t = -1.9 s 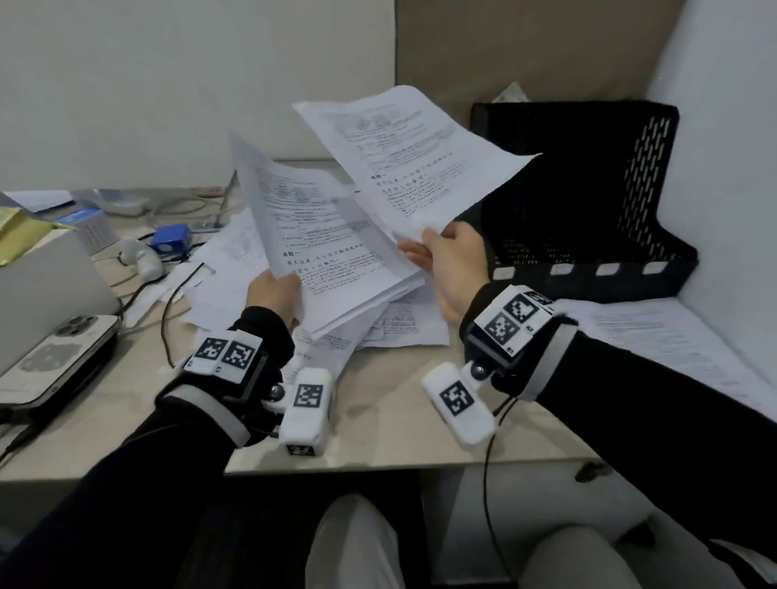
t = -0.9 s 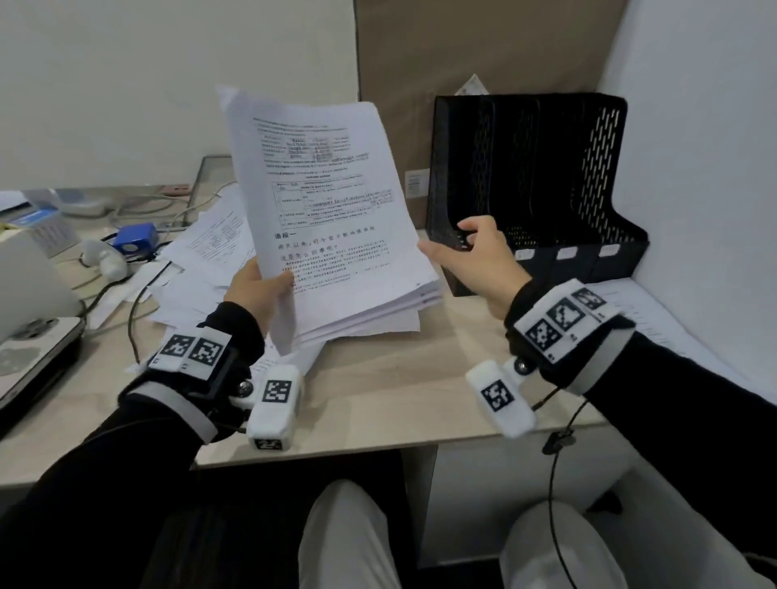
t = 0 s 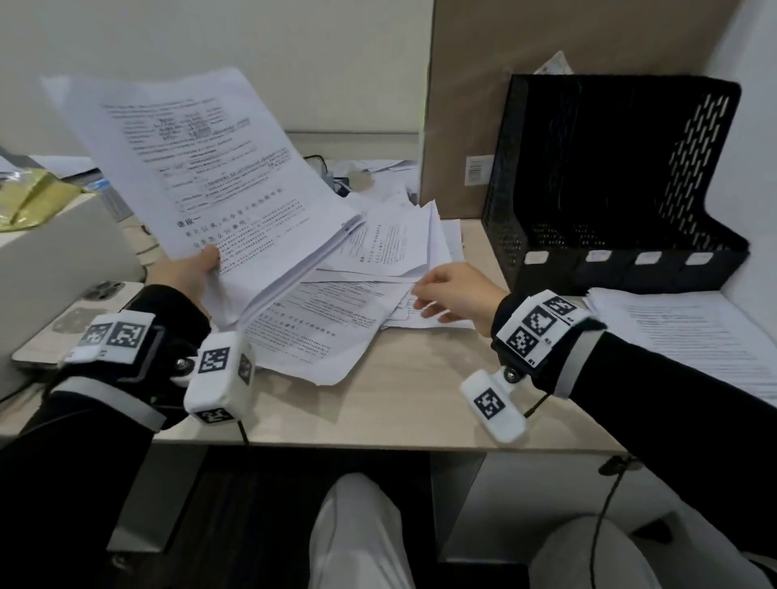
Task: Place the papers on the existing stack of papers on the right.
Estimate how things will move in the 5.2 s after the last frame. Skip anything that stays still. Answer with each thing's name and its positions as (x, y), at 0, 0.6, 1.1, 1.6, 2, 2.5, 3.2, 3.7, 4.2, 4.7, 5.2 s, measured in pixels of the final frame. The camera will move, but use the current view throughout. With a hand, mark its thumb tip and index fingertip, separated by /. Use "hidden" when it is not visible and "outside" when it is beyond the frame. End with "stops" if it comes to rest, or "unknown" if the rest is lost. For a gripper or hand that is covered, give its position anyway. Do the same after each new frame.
stack of printed papers: (216, 200) (231, 206) (241, 209) (253, 219) (343, 209) (320, 194) (262, 209) (287, 218) (364, 197) (301, 207) (300, 212)
printed sheet with tables: (212, 188) (227, 197) (238, 204) (251, 210) hidden hidden hidden hidden hidden hidden hidden
printed sheet with tables: (382, 240) (382, 240) (379, 223) (389, 135) (380, 172) (311, 178) (253, 204) (274, 211) hidden hidden hidden
printed sheet with tables: hidden hidden hidden (392, 239) hidden hidden (390, 227) (382, 146) (357, 177) (291, 196) (291, 202)
sheet with dense text: (425, 304) (425, 304) (425, 304) (425, 304) (425, 304) (425, 304) (425, 304) (425, 304) (425, 304) (425, 304) (435, 271)
right hand: (416, 287)/(416, 292) (419, 245)/(437, 242) (422, 249)/(426, 251) (438, 202)/(434, 206) (400, 249)/(403, 246) (444, 232)/(446, 253) (439, 236)/(441, 234) (433, 213)/(431, 207) (393, 262)/(386, 262) (475, 277)/(476, 283) (441, 290)/(447, 289)

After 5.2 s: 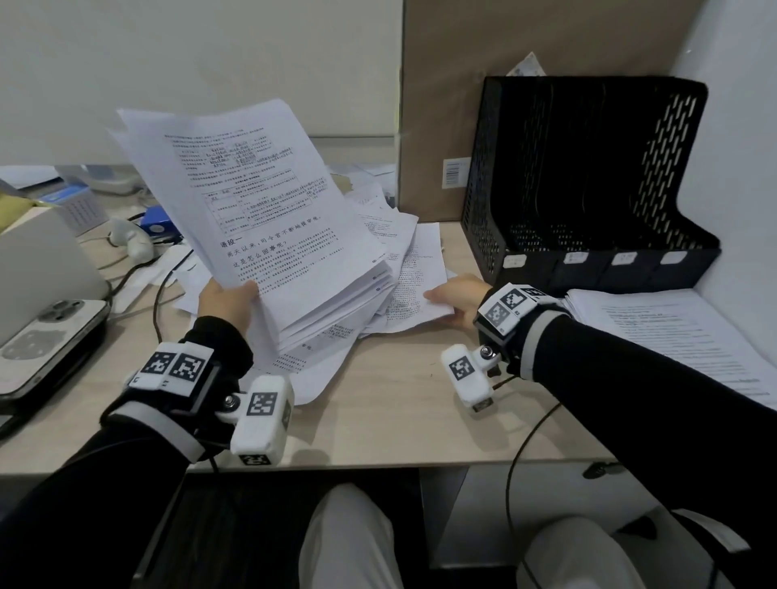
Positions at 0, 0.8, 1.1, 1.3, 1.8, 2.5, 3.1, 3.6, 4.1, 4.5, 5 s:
stack of printed papers: (265, 225) (262, 236) (277, 241) (286, 238) (428, 290) (536, 405) (541, 418) (551, 450) stops
printed sheet with tables: (259, 213) (258, 222) (272, 225) (281, 225) (421, 265) (523, 376) (531, 404) (544, 438) stops
sheet with dense text: (413, 279) (476, 198) (512, 180) (539, 168) (714, 159) outside (719, 296) (710, 362) (675, 218) (689, 282) (716, 382)
left hand: (252, 286)/(247, 273) (252, 296)/(243, 285) (262, 300)/(250, 290) (269, 300)/(256, 290) (367, 331)/(358, 324) (461, 401)/(434, 389) (479, 385)/(420, 358) (737, 243)/(769, 160) (571, 212)/(543, 211) (593, 301)/(607, 298) (637, 390)/(644, 393)
right hand: (420, 297)/(427, 295) (528, 243)/(516, 250) (560, 241)/(550, 235) (584, 237)/(574, 227) (742, 230)/(733, 225) outside outside outside outside outside outside

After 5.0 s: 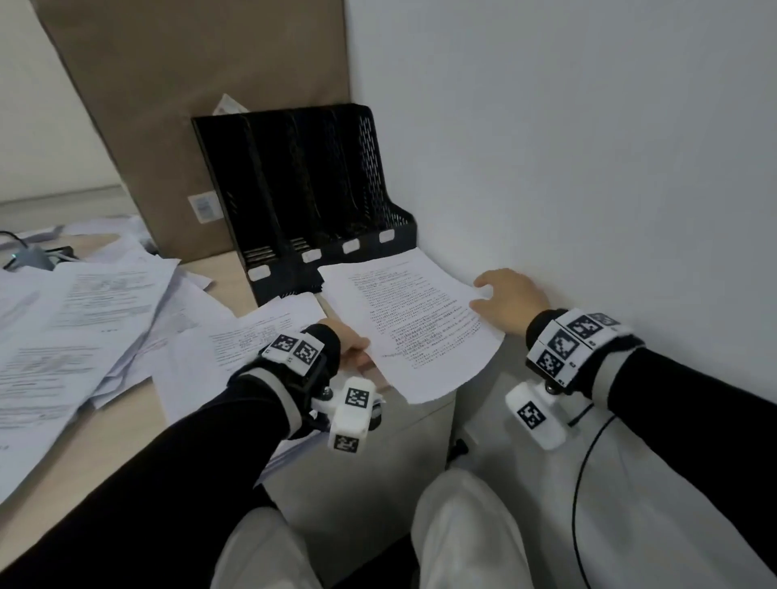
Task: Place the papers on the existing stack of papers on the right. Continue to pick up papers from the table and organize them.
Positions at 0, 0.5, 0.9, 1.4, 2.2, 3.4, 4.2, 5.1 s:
sheet with dense text: (410, 318) (410, 317) (388, 292) stops
printed sheet with tables: (43, 376) (43, 376) (43, 376) (43, 376) (38, 410) outside outside outside
sheet with dense text: hidden hidden (174, 326) (174, 326) (177, 324) (81, 120) (80, 247) (191, 145)
left hand: (365, 345)/(363, 346) (369, 328)/(360, 331) (306, 297)/(319, 288) outside outside outside outside outside
right hand: (472, 299)/(472, 282) (447, 349)/(459, 341) (397, 293)/(393, 295) (170, 340)/(177, 340) (197, 317)/(214, 301) (157, 190)/(153, 186) (157, 205)/(173, 185) (263, 180)/(261, 189)

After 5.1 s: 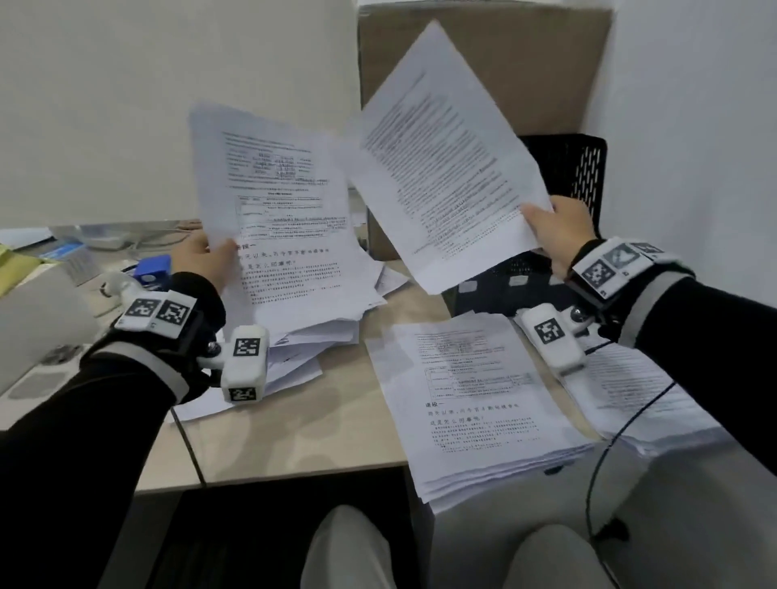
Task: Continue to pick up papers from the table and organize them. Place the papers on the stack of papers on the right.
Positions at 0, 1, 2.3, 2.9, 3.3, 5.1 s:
printed sheet with tables: (285, 225) (456, 363) (465, 389) stops
sheet with dense text: (439, 164) (557, 198) (618, 335) (602, 330) stops
left hand: (235, 240)/(241, 238) (392, 370)/(385, 362) (575, 381)/(582, 386) (599, 393)/(595, 396) (455, 308)/(464, 304) unknown
right hand: (521, 207)/(513, 214) (654, 274)/(644, 270) (772, 384)/(764, 393) (761, 391)/(742, 369) (543, 298)/(526, 303) (365, 312)/(370, 308)

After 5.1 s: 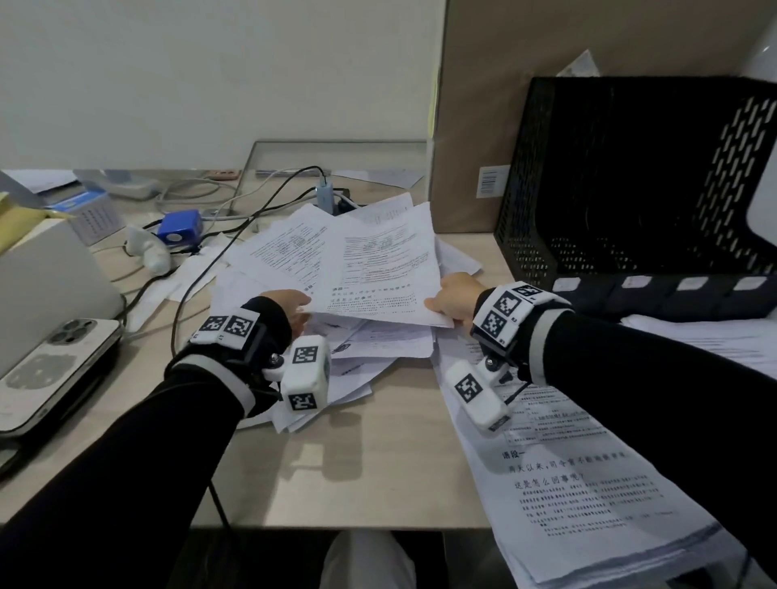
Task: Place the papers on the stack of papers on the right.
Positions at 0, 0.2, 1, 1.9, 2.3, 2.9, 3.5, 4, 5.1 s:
printed sheet with tables: (379, 267) (367, 270) (426, 197) (409, 196) (415, 154) (465, 208) (535, 355) (522, 379) (559, 379)
printed sheet with tables: (285, 249) (285, 249) (286, 271) (430, 313) (427, 295) (480, 360) hidden hidden hidden
right hand: (427, 303)/(435, 301) (415, 305)/(425, 301) (486, 254)/(478, 257) (511, 263)/(504, 246) (517, 221)/(527, 194) (564, 305)/(549, 267) (677, 428)/(664, 431) (692, 478)/(692, 476) (742, 501)/(711, 466)

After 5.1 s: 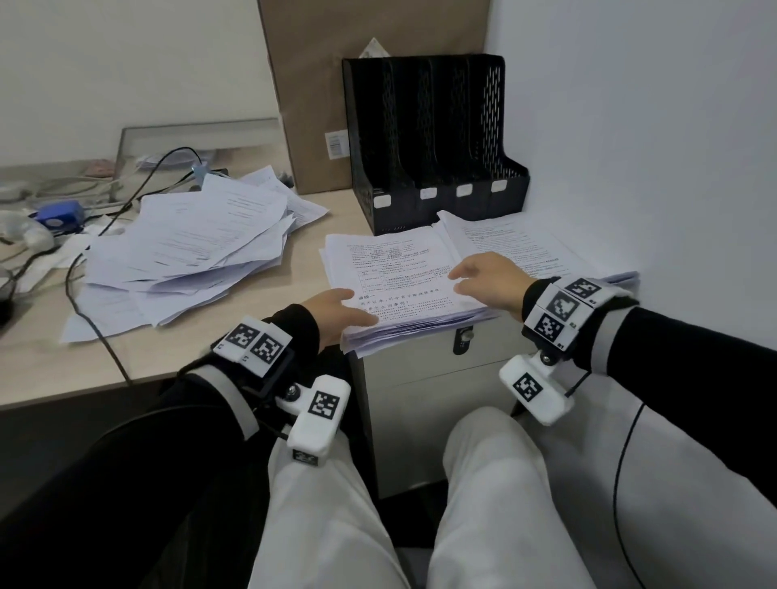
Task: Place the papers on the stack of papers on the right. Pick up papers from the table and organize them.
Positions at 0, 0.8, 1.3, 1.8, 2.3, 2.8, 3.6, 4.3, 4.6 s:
printed sheet with tables: (403, 279) (420, 300) stops
sheet with sparse text: (200, 228) (200, 228) (201, 222) (199, 163) (157, 179) (156, 223) (146, 232) (153, 183) (153, 121)
two-column sheet with illustration: hidden (203, 208) (203, 208) (203, 208) (203, 208) (203, 208) (207, 142) (203, 67) (212, 107)
left hand: (374, 320)/(353, 296) (173, 257)/(169, 249) (214, 272)/(222, 271) (203, 220)/(214, 231) (198, 220)/(200, 218) (155, 265)/(143, 270) (133, 275)/(118, 283) (156, 199)/(169, 213) (194, 205)/(194, 204)
right hand: (458, 285)/(448, 276) (286, 208)/(287, 211) (263, 207)/(277, 189) (278, 170)/(278, 171) (237, 212)/(229, 210) (270, 228)/(277, 229) (283, 184)/(281, 185) (298, 153)/(297, 153) (298, 191)/(295, 188)

